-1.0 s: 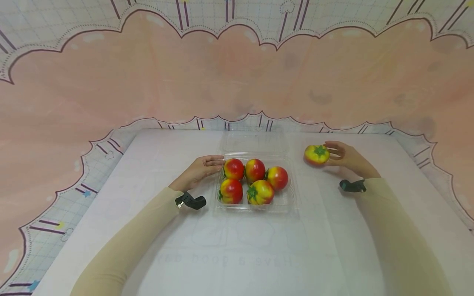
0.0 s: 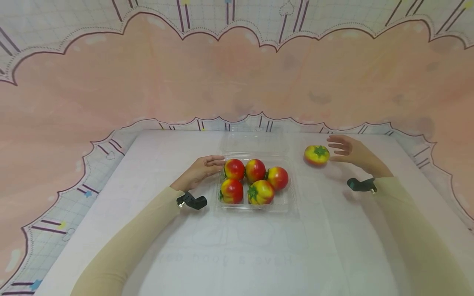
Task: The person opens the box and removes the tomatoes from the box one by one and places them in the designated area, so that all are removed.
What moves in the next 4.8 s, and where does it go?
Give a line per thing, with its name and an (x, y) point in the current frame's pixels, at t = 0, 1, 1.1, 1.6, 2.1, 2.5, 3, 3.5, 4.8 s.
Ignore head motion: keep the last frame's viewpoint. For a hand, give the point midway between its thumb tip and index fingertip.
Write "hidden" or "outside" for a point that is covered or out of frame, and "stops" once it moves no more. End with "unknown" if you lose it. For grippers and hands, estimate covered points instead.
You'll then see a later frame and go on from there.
right hand: (323, 148) (310, 149) (308, 150) (295, 157) (284, 164) (278, 166) (274, 169) (271, 172) (272, 175)

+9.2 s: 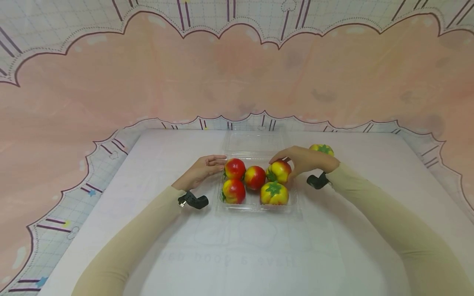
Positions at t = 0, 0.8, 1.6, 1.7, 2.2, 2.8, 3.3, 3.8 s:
red and yellow tomato: (279, 172) (280, 168) (286, 162) (286, 162) (288, 163) (291, 163) (293, 159) (305, 152)
right hand: (272, 174) (274, 168) (281, 163) (282, 163) (284, 163) (287, 163) (291, 161) (304, 153)

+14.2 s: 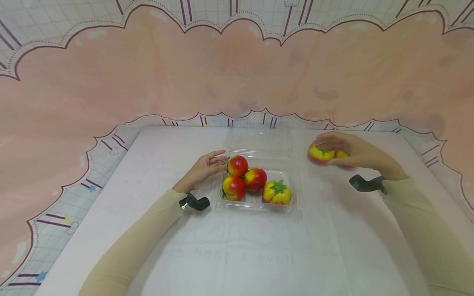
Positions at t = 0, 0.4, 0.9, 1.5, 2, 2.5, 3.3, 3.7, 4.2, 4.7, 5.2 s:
right hand: (314, 152) (304, 157) (293, 164) (281, 178) (278, 184) (274, 188) (274, 192) stops

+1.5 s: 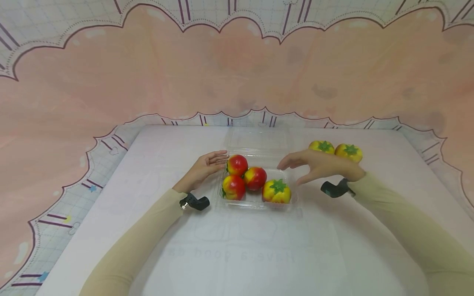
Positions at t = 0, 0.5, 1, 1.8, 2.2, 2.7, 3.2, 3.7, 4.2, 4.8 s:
right hand: (280, 177) (278, 183) (274, 187) stops

